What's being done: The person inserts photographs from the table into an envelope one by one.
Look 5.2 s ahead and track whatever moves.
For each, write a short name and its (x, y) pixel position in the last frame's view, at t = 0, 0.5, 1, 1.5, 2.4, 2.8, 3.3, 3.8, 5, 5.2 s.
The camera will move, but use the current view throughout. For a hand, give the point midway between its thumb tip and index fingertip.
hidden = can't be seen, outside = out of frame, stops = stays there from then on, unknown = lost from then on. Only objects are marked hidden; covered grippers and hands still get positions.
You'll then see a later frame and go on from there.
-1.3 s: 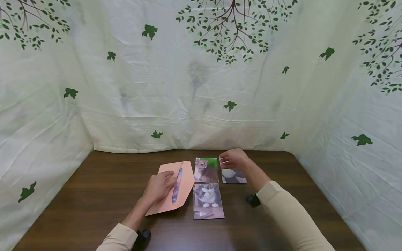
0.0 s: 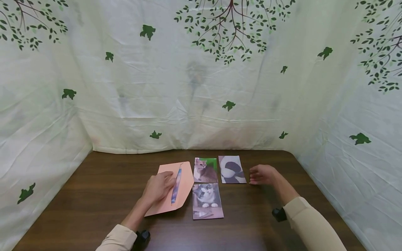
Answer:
grey and white animal photograph: (232, 169) (232, 169) (231, 169) (230, 170) (229, 169) (229, 168) (229, 168) (229, 167) (235, 160) (236, 159)
right hand: (245, 171) (243, 171) (241, 171) (239, 171) (237, 169) (237, 169) (233, 169) (233, 168) (240, 162) (240, 161)

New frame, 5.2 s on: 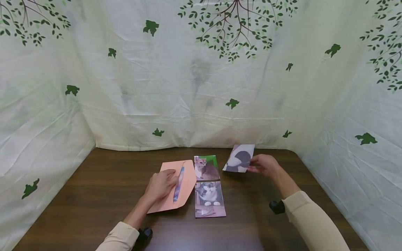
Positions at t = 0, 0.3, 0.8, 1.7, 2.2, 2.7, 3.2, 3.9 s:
grey and white animal photograph: (239, 158) (238, 157) (230, 156) (215, 162) (206, 169) (201, 175) (199, 178) (197, 179)
right hand: (243, 160) (242, 157) (235, 157) (220, 161) (212, 166) (206, 170) (204, 172) (201, 172)

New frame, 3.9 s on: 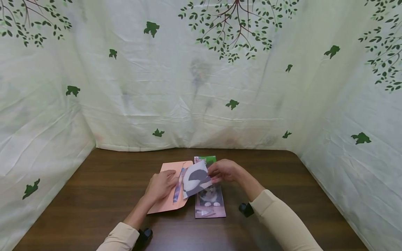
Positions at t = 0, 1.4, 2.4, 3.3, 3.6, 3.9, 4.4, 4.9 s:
grey and white animal photograph: (197, 179) (185, 182) (182, 182) (181, 183) stops
right hand: (201, 173) (187, 177) (181, 180) (180, 178) (179, 177) (177, 178) stops

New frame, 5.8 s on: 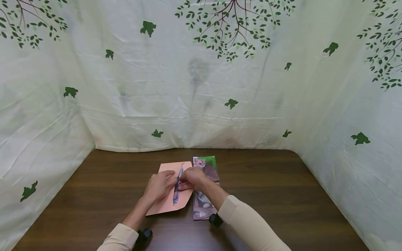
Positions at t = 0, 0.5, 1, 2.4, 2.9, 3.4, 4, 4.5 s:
right hand: (174, 178) (177, 177) (189, 170) (220, 176) (219, 179) (218, 180) (216, 182) (213, 182)

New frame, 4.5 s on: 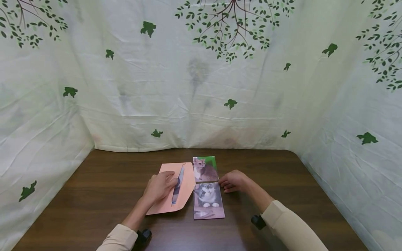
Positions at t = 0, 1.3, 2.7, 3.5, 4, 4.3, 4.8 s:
grey and white kitten photograph: (209, 200) (210, 198) (209, 183) (203, 178) (197, 179) (192, 182) (190, 184)
right hand: (212, 182) (213, 180) (214, 165) (209, 162) (204, 164) (200, 166) (198, 167)

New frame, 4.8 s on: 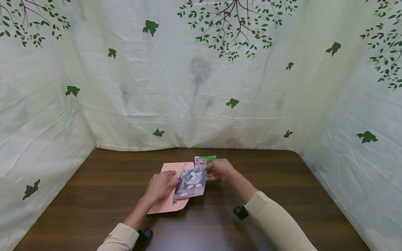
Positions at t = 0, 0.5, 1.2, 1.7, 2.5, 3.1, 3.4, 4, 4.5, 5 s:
grey and white kitten photograph: (191, 183) (189, 182) (188, 181) (187, 182) (184, 183) (183, 184) (182, 183) (182, 184) stops
right hand: (199, 167) (197, 166) (195, 165) (192, 166) (185, 169) (183, 170) (183, 169) (182, 169) (179, 170) (179, 170)

